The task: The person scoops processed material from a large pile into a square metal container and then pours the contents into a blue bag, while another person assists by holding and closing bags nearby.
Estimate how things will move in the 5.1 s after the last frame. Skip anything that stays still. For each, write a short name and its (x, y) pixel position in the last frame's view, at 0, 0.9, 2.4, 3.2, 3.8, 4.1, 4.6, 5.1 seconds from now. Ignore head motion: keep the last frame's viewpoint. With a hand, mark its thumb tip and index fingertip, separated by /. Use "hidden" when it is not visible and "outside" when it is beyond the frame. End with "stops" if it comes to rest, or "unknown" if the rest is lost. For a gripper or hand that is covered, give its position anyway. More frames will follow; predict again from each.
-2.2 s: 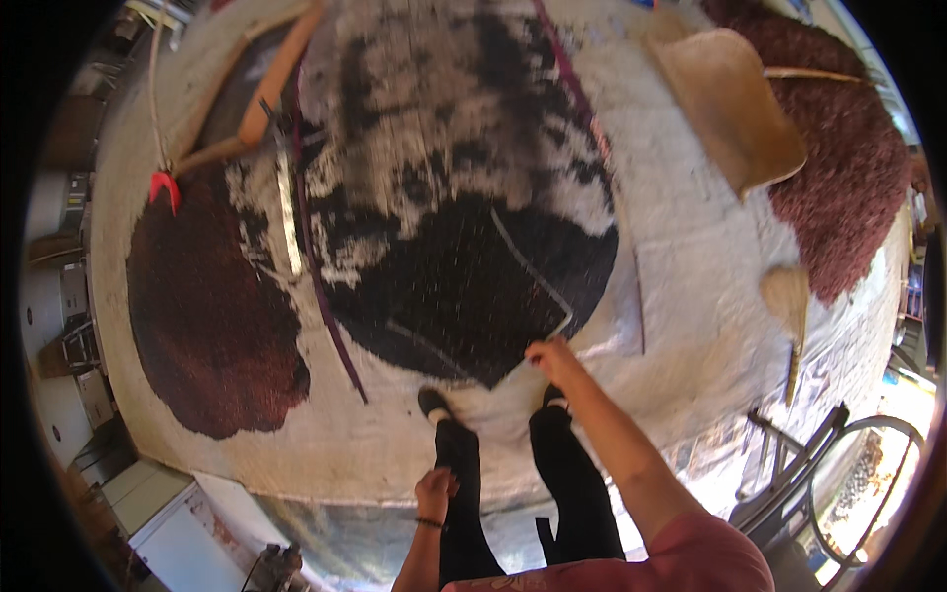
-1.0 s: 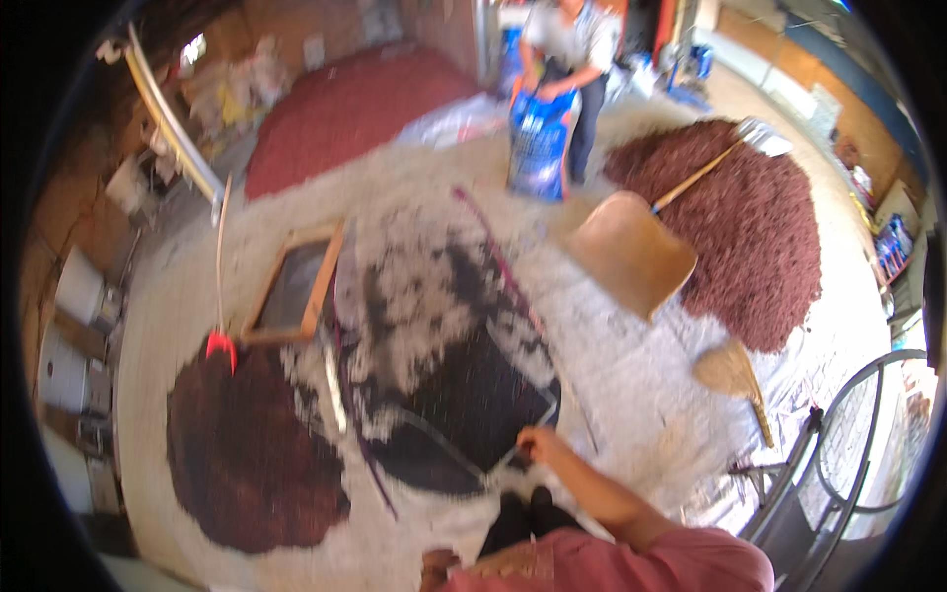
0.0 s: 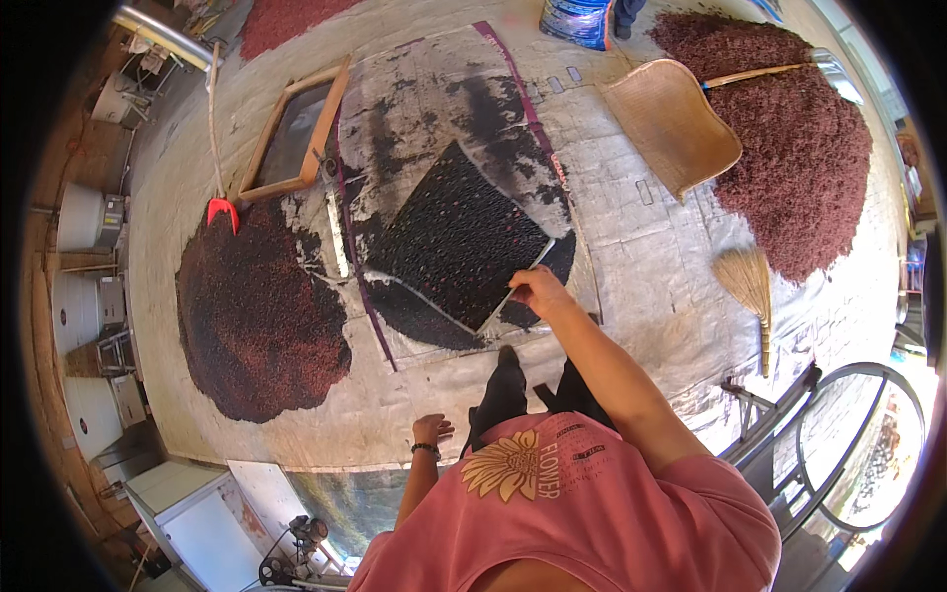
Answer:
square metal scoop: (460, 240) (523, 113) outside outside outside outside outside outside
left hand: (440, 414)/(443, 416) (555, 312)/(555, 315) (474, 35)/(476, 38) outside outside outside outside outside
right hand: (514, 278)/(515, 280) (579, 131)/(579, 135) outside outside outside outside outside outside

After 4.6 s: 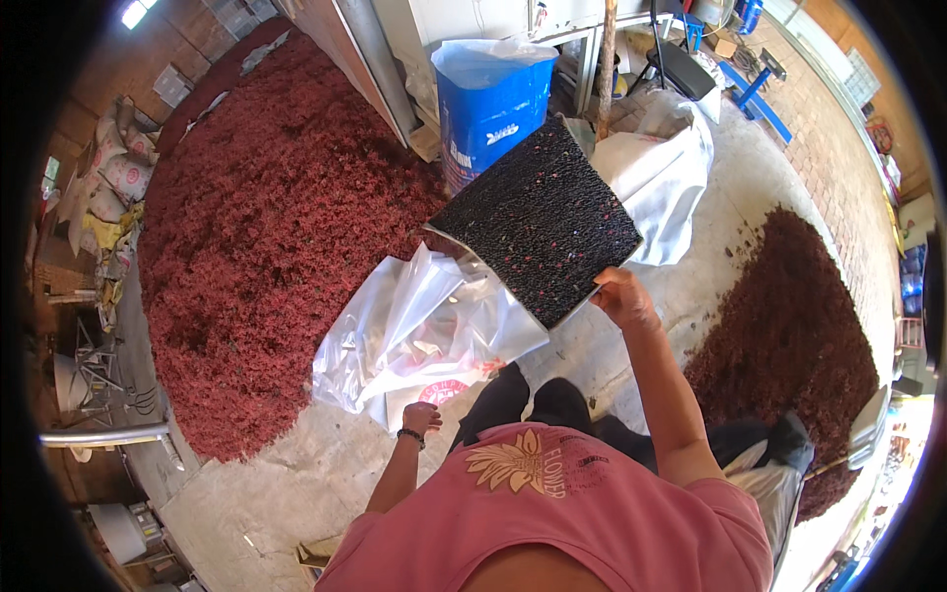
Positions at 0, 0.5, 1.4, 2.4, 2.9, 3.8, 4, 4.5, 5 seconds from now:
square metal scoop: (539, 222) (538, 109) (527, 65) (530, 35) (532, 108) (346, 451) (326, 461) (339, 542) outside
left hand: (433, 403)/(438, 405) (466, 202)/(464, 185) (538, 123)/(538, 120) (536, 111)/(532, 101) (506, 343)/(504, 342) (545, 462)/(543, 458) (537, 484)/(537, 480) (511, 534)/(510, 532) outside/(494, 591)
right hand: (606, 275)/(591, 265) (602, 137)/(590, 132) (577, 53)/(574, 56) (558, 12)/(566, 18) (588, 92)/(573, 97) (326, 414)/(330, 412) (309, 433)/(316, 431) (316, 525)/(322, 519) outside

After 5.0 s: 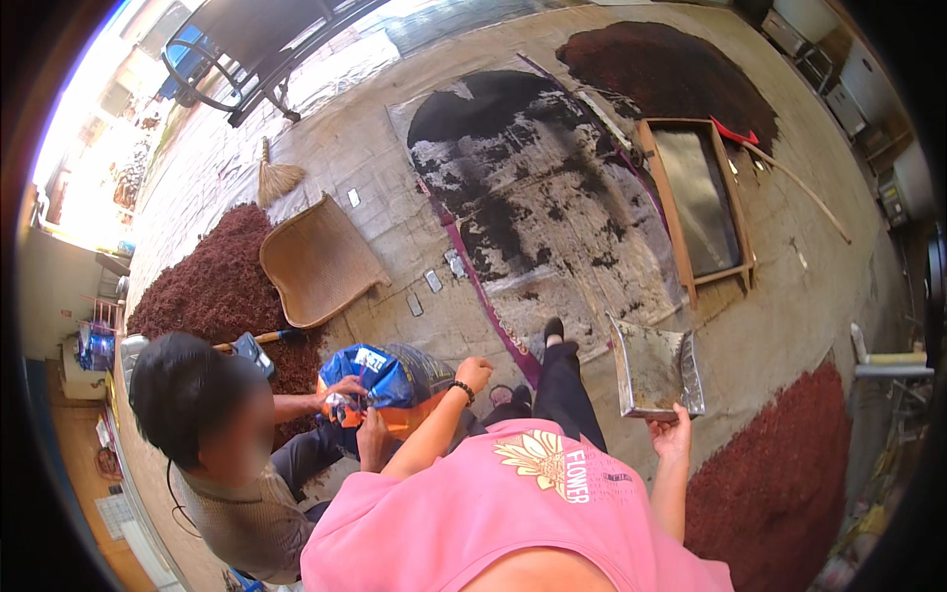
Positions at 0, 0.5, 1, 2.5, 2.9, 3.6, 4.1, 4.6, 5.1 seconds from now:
square metal scoop: (656, 369) (596, 200) (516, 165) (361, 115) (370, 108) (389, 130) (440, 132) (447, 131) (456, 113)
left hand: (484, 372)/(486, 371) (421, 340)/(425, 339) (363, 266)/(365, 264) (340, 58)/(341, 61) (362, 56)/(363, 59) (389, 81)/(391, 84) (400, 79)/(401, 82) stops
right hand: (675, 402)/(665, 405) (627, 221)/(623, 231) (540, 170)/(537, 182) (344, 117)/(344, 123) (355, 109)/(354, 110) (371, 121)/(372, 124) (425, 126)/(425, 128) (424, 129)/(424, 132) (429, 116)/(430, 118)

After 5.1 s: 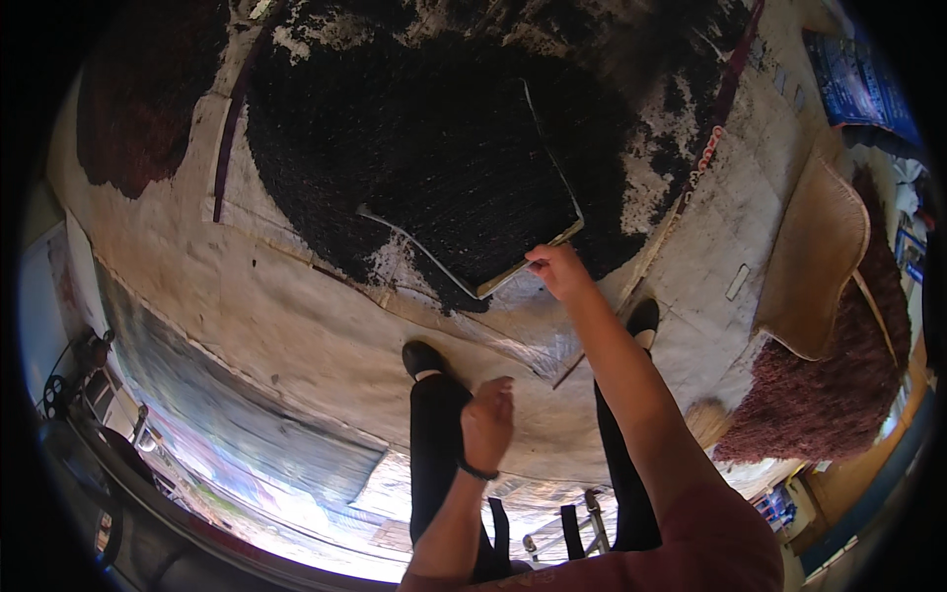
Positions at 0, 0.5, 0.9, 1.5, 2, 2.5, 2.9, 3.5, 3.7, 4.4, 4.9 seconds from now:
square metal scoop: (473, 197) (469, 184) (485, 181) hidden hidden hidden hidden hidden hidden hidden hidden
left hand: (503, 396)/(506, 385) (428, 528)/(433, 522) (384, 558)/(391, 554) (492, 588)/(502, 577) (655, 455)/(657, 447) (874, 174)/(865, 169) unknown
right hand: (533, 253)/(537, 250) (583, 287)/(584, 285) (672, 374)/(669, 367) unknown

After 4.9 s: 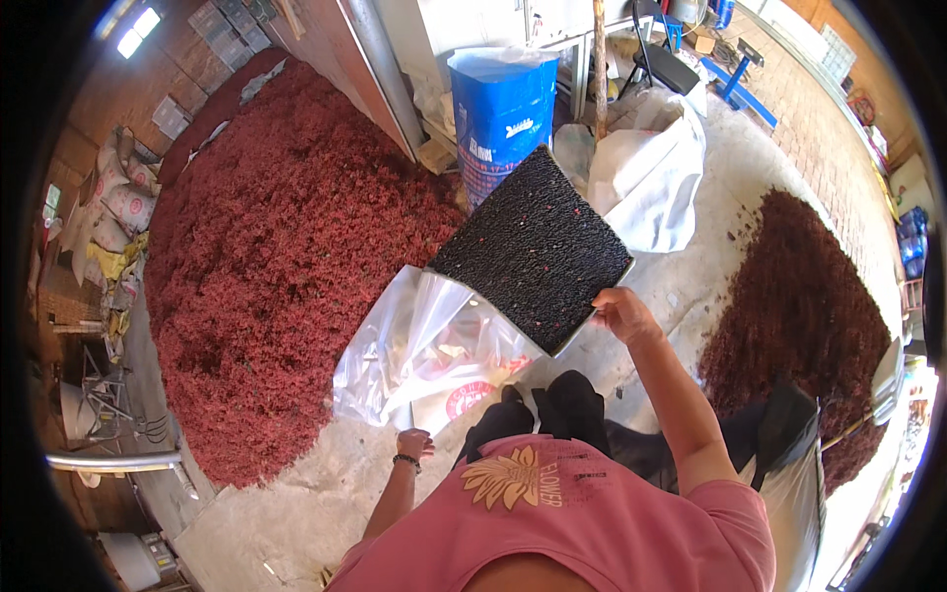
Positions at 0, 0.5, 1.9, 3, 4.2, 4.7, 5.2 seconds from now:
square metal scoop: (534, 252) (552, 126) (525, 76) (603, 58) (367, 478) (366, 567) outside
left hand: (425, 434)/(429, 434) (470, 226)/(469, 218) (541, 111)/(541, 107) (527, 211)/(524, 200) (552, 491)/(549, 487) (544, 559)/(542, 556) outside
right hand: (599, 299)/(596, 297) (619, 148)/(611, 148) (545, 49)/(550, 53) (651, 65)/(646, 66) (354, 439)/(361, 438) (351, 544)/(358, 540) outside

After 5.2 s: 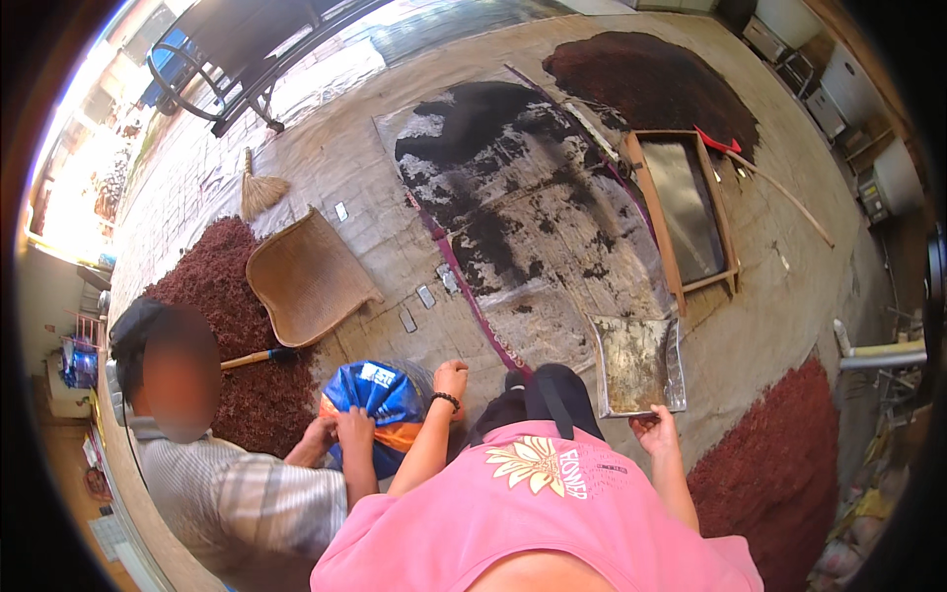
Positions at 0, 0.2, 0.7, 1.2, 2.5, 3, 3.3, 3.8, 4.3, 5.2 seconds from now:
square metal scoop: (638, 366) (615, 315) (502, 165) (469, 132) (337, 201) (348, 170) (360, 159) (376, 144) (362, 143) hidden
left hand: (463, 372)/(466, 369) (447, 346)/(450, 342) (423, 362)/(426, 373) (383, 287)/(388, 292) (430, 265)/(433, 261) (405, 266)/(409, 261) (429, 262)/(435, 262) (379, 240)/(383, 240) (377, 256)/(379, 254) (342, 401)/(350, 400)
right hand: (655, 405)/(648, 408) (641, 350)/(635, 354) (536, 176)/(533, 179) (487, 122)/(489, 129) (353, 169)/(359, 171) (357, 148)/(363, 154) (372, 138)/(381, 143) (384, 131)/(394, 134) (379, 127)/(395, 134) (277, 279)/(287, 280)

